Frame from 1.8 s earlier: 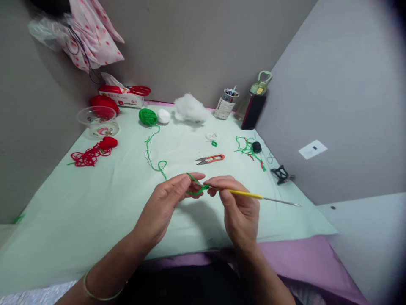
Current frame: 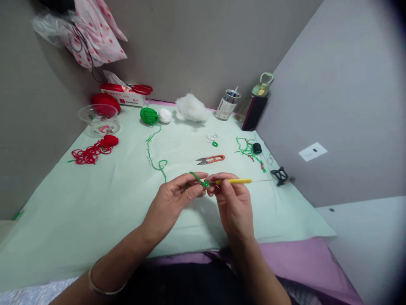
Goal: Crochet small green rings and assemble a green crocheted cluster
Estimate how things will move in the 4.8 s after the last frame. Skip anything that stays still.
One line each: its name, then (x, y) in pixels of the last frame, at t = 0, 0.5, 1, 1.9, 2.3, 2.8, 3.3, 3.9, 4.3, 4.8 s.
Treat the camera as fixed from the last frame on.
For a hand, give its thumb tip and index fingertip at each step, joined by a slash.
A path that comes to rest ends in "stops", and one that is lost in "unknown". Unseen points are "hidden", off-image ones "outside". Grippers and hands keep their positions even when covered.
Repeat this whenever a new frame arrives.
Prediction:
yellow-handled crochet hook: (233, 181) (238, 190) (225, 214) (244, 189) (245, 181) (256, 197) (226, 228) (250, 197) (257, 189) (255, 191)
small green crochet piece with working yarn: (206, 185) (203, 187) (201, 184) (209, 190) (212, 194) (209, 193) (206, 190) (207, 189) (206, 184) (204, 187)
left hand: (205, 184)/(210, 174) (207, 189)/(200, 166) (206, 187)/(208, 174) (207, 191)/(205, 172) (206, 190)/(208, 175) (204, 190)/(204, 177) (204, 188)/(207, 174) (204, 189)/(205, 175) (200, 188)/(203, 175) (203, 189)/(207, 182)
right hand: (223, 180)/(215, 178) (218, 185)/(209, 183) (207, 196)/(202, 187) (226, 185)/(218, 182) (237, 180)/(225, 184) (233, 192)/(220, 189) (210, 202)/(203, 194) (227, 192)/(216, 190) (243, 184)/(234, 182) (241, 186)/(229, 183)

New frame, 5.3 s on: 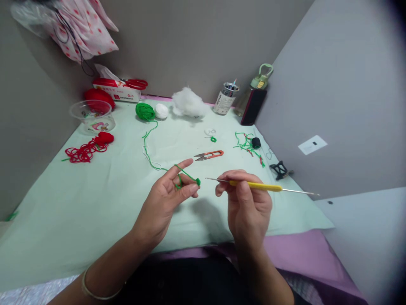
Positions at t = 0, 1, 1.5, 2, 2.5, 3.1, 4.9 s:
yellow-handled crochet hook: (256, 186) (230, 188) (226, 187) (229, 193) (243, 198) (241, 204) (236, 184)
small green crochet piece with working yarn: (198, 182) (204, 191) (202, 196) (198, 187) (196, 184) (196, 184) (215, 192)
left hand: (200, 182)/(192, 160) (180, 165)/(172, 148) (147, 150)/(145, 140) (202, 191)/(188, 160) (198, 187)/(187, 160) (197, 185)/(187, 161) unknown
right hand: (241, 182)/(228, 179) (204, 187)/(209, 184) (202, 189)/(207, 185) (200, 184)/(207, 183) (250, 188)/(216, 183) (238, 189)/(209, 195) (217, 188)/(221, 187)

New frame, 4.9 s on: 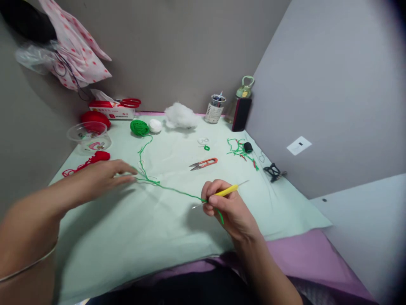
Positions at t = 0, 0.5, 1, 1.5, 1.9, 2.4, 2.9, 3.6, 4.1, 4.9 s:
yellow-handled crochet hook: (225, 192) (214, 200) (226, 202) (223, 201) (223, 200) (226, 202) (228, 208) (225, 216) (229, 203) (231, 198)
small green crochet piece with working yarn: (206, 202) (187, 210) (198, 192) (193, 192) (193, 196) (193, 196) (186, 191) (190, 192) (194, 196) (195, 198)
right hand: (207, 198)/(211, 197) (194, 205)/(194, 203) (208, 195)/(192, 187) (203, 195)/(193, 185) (205, 194)/(195, 185) (208, 196)/(197, 190) (206, 200)/(194, 193) (202, 202)/(192, 194) (205, 198)/(194, 194) (212, 194)/(201, 194)

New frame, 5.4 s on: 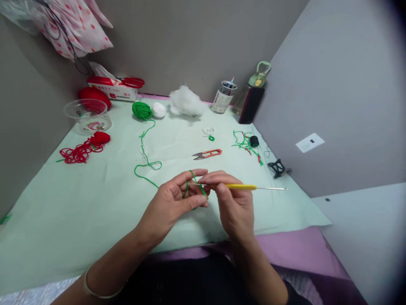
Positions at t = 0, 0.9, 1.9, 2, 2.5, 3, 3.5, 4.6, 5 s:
yellow-handled crochet hook: (239, 186) (237, 207) (241, 175) (242, 175) (248, 191) (253, 199) (240, 201) (253, 189) (244, 195)
small green crochet piece with working yarn: (203, 190) (207, 188) (207, 190) (207, 190) (203, 189) (200, 184) (203, 185) (199, 182) (208, 188)
left hand: (208, 195)/(208, 170) (209, 190)/(207, 170) (205, 190)/(207, 173) (205, 190)/(207, 173) (202, 190)/(203, 171) (200, 185)/(203, 169) (205, 184)/(204, 167) (202, 184)/(205, 170) (208, 191)/(207, 170)
right hand: (221, 181)/(211, 182) (210, 189)/(203, 182) (234, 172)/(219, 180) (234, 173)/(219, 181) (225, 187)/(212, 187) (224, 192)/(211, 186) (212, 191)/(203, 186) (229, 184)/(218, 183) (216, 187)/(209, 182)

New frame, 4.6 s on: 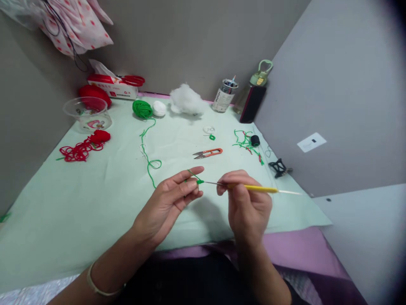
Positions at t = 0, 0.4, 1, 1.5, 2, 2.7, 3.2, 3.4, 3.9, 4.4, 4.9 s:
yellow-handled crochet hook: (254, 188) (244, 194) (244, 177) (243, 224) (246, 191) (247, 189) (253, 191) (246, 192) (243, 180) (252, 182) (258, 212)
small green crochet piece with working yarn: (199, 181) (208, 187) (210, 192) (203, 190) (205, 188) (206, 188) (201, 182) (203, 185) (212, 189) (213, 193) (209, 191)
left hand: (201, 183)/(205, 169) (208, 190)/(207, 169) (206, 189)/(209, 175) (204, 189)/(201, 167) (206, 188)/(206, 173) (207, 186)/(207, 172) (203, 183)/(206, 173) (203, 183)/(198, 162) (209, 188)/(207, 169) (206, 187)/(207, 173) (204, 189)/(204, 173)
right hand: (229, 183)/(218, 182) (216, 186)/(208, 181) (235, 176)/(220, 183) (213, 205)/(203, 194) (226, 185)/(213, 184) (230, 183)/(219, 183) (224, 185)/(216, 180) (222, 184)/(213, 183) (232, 178)/(221, 177) (240, 181)/(224, 185) (227, 202)/(214, 195)

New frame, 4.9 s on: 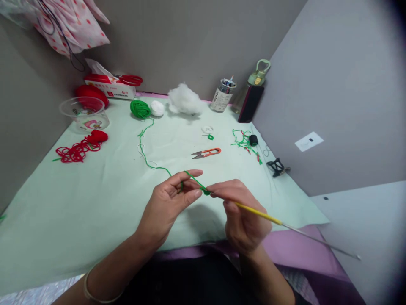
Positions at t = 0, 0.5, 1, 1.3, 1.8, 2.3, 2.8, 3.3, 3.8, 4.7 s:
yellow-handled crochet hook: (255, 212) (229, 236) (256, 200) (248, 196) (233, 218) (243, 189) (245, 199) (247, 203) (249, 179) (224, 267)
small green crochet piece with working yarn: (206, 191) (202, 190) (201, 191) (203, 189) (204, 192) (207, 192) (202, 187) (210, 189) (211, 193) (189, 191)
left hand: (202, 189)/(202, 173) (203, 188)/(201, 169) (198, 185)/(201, 168) (205, 190)/(203, 170) (205, 187)/(205, 168) (206, 191)/(206, 174) (202, 184)/(207, 171) (208, 189)/(206, 168) (204, 187)/(205, 173) (191, 182)/(186, 171)
right hand: (224, 202)/(212, 195) (206, 205)/(195, 197) (232, 194)/(220, 190) (226, 191)/(215, 189) (208, 196)/(199, 188) (225, 185)/(215, 185) (220, 190)/(212, 182) (218, 189)/(212, 183) (238, 179)/(224, 183) (200, 218)/(188, 213)

